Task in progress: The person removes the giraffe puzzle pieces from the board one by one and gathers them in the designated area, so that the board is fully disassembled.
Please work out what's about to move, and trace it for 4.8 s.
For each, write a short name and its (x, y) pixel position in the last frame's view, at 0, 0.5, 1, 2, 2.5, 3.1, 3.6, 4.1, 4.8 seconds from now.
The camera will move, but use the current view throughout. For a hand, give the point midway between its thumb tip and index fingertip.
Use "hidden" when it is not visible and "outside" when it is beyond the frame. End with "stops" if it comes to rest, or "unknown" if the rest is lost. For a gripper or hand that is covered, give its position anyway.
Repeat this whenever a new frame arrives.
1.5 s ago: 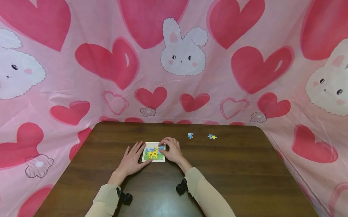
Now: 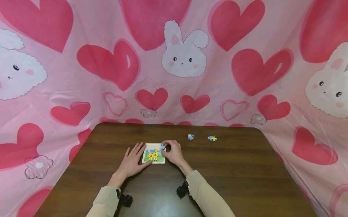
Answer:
blue puzzle piece with pink spot: (163, 147) (165, 145) (172, 141) (208, 134) (226, 134) (233, 138) stops
right hand: (161, 149) (163, 146) (171, 142) (208, 134) (227, 135) (235, 138) (235, 140) (236, 140) (221, 136)

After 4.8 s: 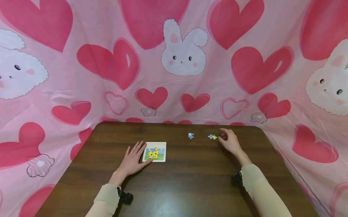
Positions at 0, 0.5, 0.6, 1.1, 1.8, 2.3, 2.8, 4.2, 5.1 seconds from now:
right hand: (221, 134) (191, 140) (185, 142) (163, 149) (150, 154) stops

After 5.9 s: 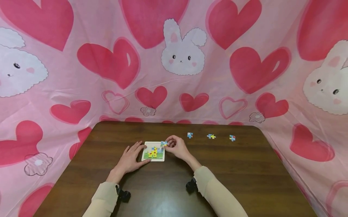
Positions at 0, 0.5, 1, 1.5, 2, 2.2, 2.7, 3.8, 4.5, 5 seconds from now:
blue and green puzzle piece with yellow corner: (164, 144) (175, 142) (186, 143) (189, 147) (190, 150) (190, 150) (190, 150) hidden (190, 151) (190, 151)
right hand: (164, 146) (176, 144) (186, 145) (190, 150) (191, 152) (190, 152) (190, 153) (176, 146) (162, 150) (156, 152)

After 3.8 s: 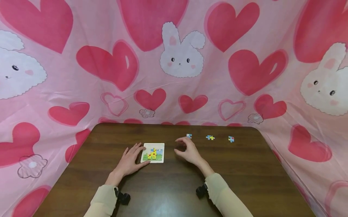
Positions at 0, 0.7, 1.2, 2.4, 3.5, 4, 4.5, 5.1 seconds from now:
right hand: (175, 147) (161, 152) (155, 154) (152, 153) stops

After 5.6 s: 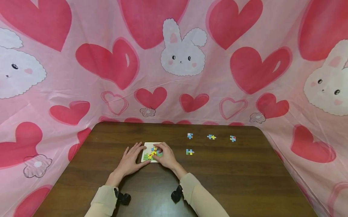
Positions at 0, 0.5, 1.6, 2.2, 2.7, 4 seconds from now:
yellow giraffe body puzzle piece: (154, 150) (154, 150) (154, 150) (154, 150) (154, 150) (161, 147)
right hand: (152, 152) (152, 153) (152, 152) (152, 152) (152, 152) (159, 149)

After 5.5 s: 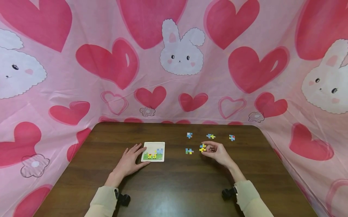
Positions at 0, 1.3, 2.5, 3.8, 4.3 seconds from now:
yellow giraffe body puzzle piece: (203, 148) (211, 151) hidden (212, 152) (212, 152)
right hand: (203, 149) (212, 153) (200, 146) (167, 151) (161, 152)

